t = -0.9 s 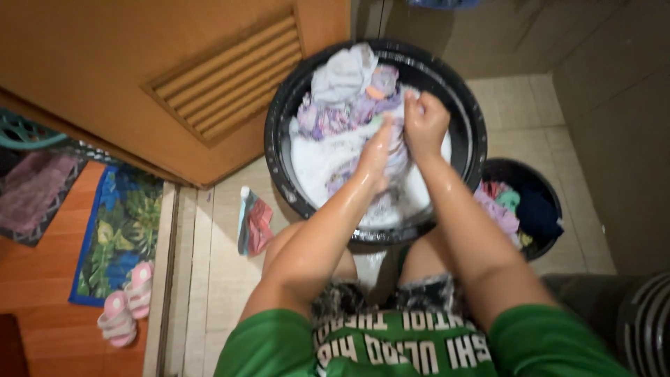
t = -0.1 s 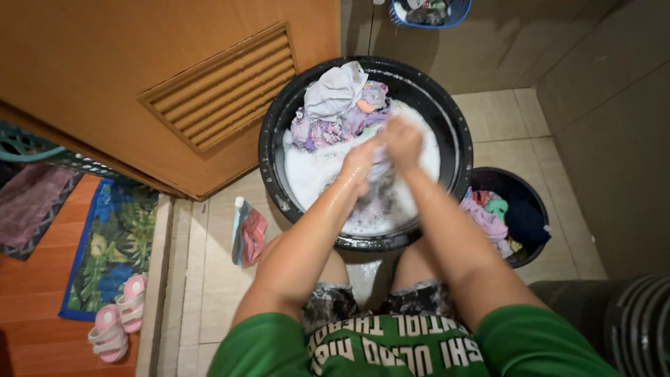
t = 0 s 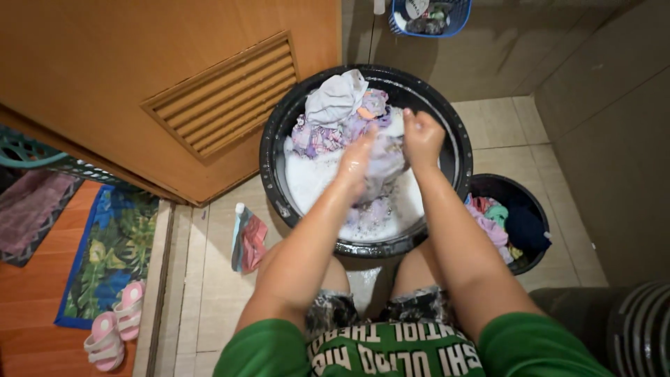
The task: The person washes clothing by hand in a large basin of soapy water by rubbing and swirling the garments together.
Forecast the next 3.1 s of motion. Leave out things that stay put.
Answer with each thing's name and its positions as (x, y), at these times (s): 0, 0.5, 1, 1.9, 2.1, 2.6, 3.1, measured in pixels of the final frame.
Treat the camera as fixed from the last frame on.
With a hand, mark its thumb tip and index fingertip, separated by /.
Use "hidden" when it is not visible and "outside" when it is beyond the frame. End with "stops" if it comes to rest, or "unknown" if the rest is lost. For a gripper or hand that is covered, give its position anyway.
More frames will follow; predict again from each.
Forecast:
wet lavender garment: (384, 165) (380, 171) (381, 167) (376, 189) (380, 173) (353, 144) (372, 201)
left hand: (372, 132)/(374, 134) (383, 135)/(383, 137) (365, 132)/(377, 139) (375, 143)/(381, 154) (381, 145)/(386, 154) (300, 109)/(312, 107) (362, 144)/(373, 150)
right hand: (409, 110)/(416, 126) (391, 148)/(391, 133) (388, 132)/(391, 139) (366, 145)/(372, 154) (393, 114)/(396, 129) (376, 150)/(379, 147) (367, 147)/(369, 149)

